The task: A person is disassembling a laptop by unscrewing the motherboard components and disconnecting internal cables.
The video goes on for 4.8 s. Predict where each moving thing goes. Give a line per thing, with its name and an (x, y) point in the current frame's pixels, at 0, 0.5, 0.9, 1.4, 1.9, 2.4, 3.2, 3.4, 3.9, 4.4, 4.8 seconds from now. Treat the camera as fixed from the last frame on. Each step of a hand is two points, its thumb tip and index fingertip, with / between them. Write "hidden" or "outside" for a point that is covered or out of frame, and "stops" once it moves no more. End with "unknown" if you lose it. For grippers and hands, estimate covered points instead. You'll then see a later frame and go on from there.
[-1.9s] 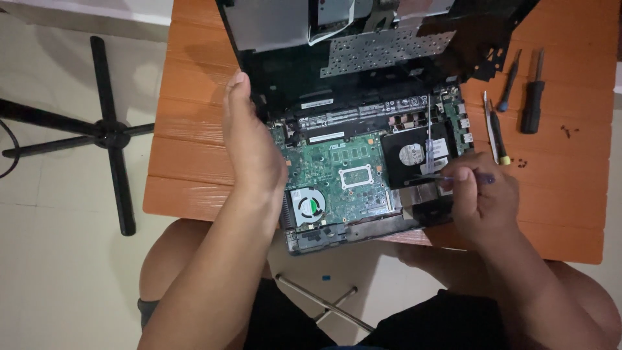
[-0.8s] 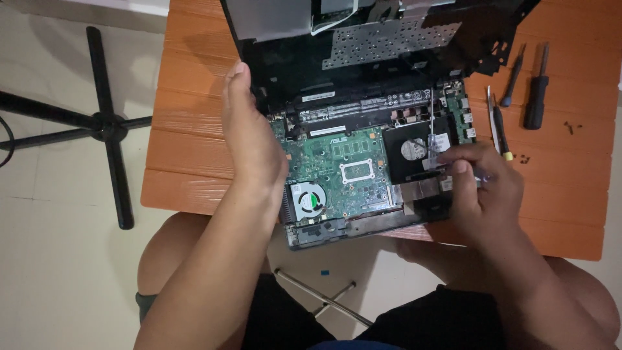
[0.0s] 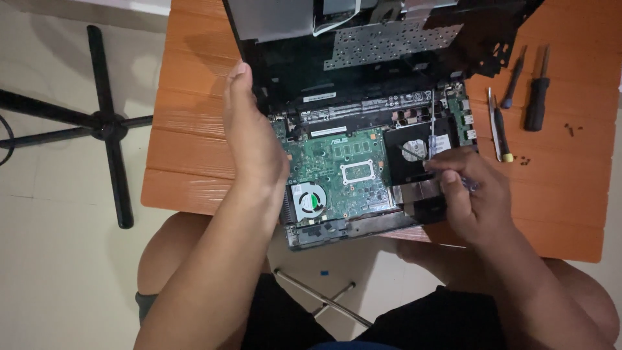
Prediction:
screwdriver with translucent purple handle: (441, 169) (425, 180) (453, 171) (425, 185) (477, 161) (446, 164) (440, 168) (440, 167) (441, 168) (456, 154) (440, 166)
right hand: (449, 169)/(430, 168) (426, 192)/(415, 182) (465, 172)/(442, 173) (390, 228)/(418, 205) (490, 159)/(465, 156) (453, 164)/(435, 162) (442, 170)/(428, 165) (444, 169)/(429, 165) (447, 167)/(431, 163) (466, 146)/(447, 150) (446, 169)/(427, 169)

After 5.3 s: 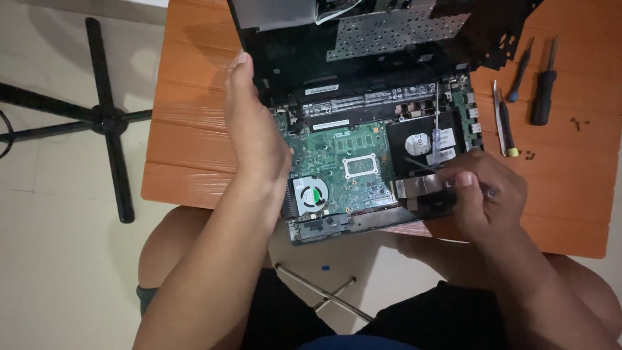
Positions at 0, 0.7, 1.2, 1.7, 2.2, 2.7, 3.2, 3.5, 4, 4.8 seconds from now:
screwdriver with translucent purple handle: (451, 176) (380, 195) (372, 201) stops
right hand: (466, 169)/(442, 180) (394, 191)/(385, 198) (385, 199)/(376, 202) (381, 200)/(372, 202) stops

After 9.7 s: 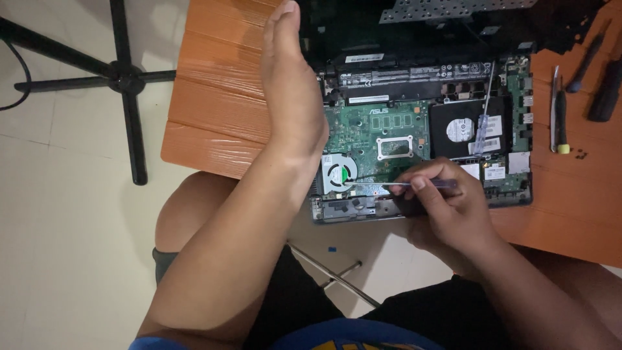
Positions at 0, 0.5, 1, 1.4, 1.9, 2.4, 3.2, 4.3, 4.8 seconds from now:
right hand: (415, 179)/(408, 185) (414, 180)/(407, 188) (412, 180)/(405, 186) (412, 182)/(405, 188) (412, 180)/(406, 187) (414, 180)/(409, 187) (414, 181)/(408, 188) (425, 185)/(418, 190) (412, 196)/(405, 199)

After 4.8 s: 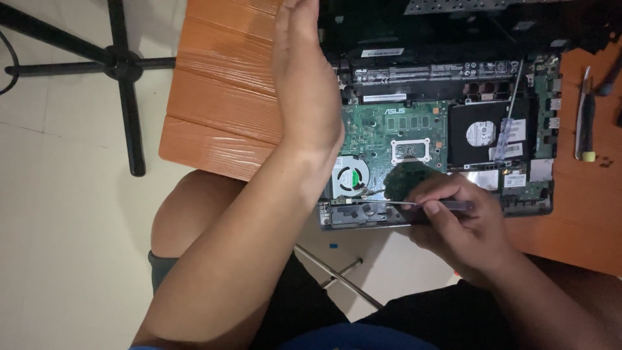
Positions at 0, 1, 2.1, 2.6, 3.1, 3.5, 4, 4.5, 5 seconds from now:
screwdriver with translucent purple handle: (412, 203) (420, 198) (417, 199) (441, 189) (442, 191) (440, 192) (451, 183) (450, 165) (449, 169)
right hand: (429, 205)/(421, 208) (435, 196)/(428, 200) (431, 198)/(424, 202) (456, 182)/(446, 192) (460, 181)/(451, 191) (457, 187)/(449, 193) (463, 181)/(456, 186) (467, 168)/(447, 164) (464, 169)/(442, 168)

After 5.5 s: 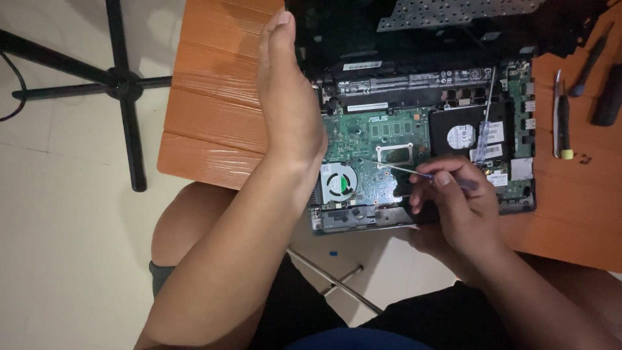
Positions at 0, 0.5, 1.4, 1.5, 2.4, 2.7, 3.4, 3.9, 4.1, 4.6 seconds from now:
screwdriver with translucent purple handle: (428, 175) (422, 161) (431, 148) (432, 148) (431, 153) (434, 162) (435, 160) stops
right hand: (438, 175)/(421, 175) (429, 177)/(416, 153) (452, 178)/(438, 138) (454, 179)/(437, 138) (450, 193)/(434, 142) (459, 196)/(431, 151) (455, 195)/(428, 150) (450, 195)/(428, 147) stops

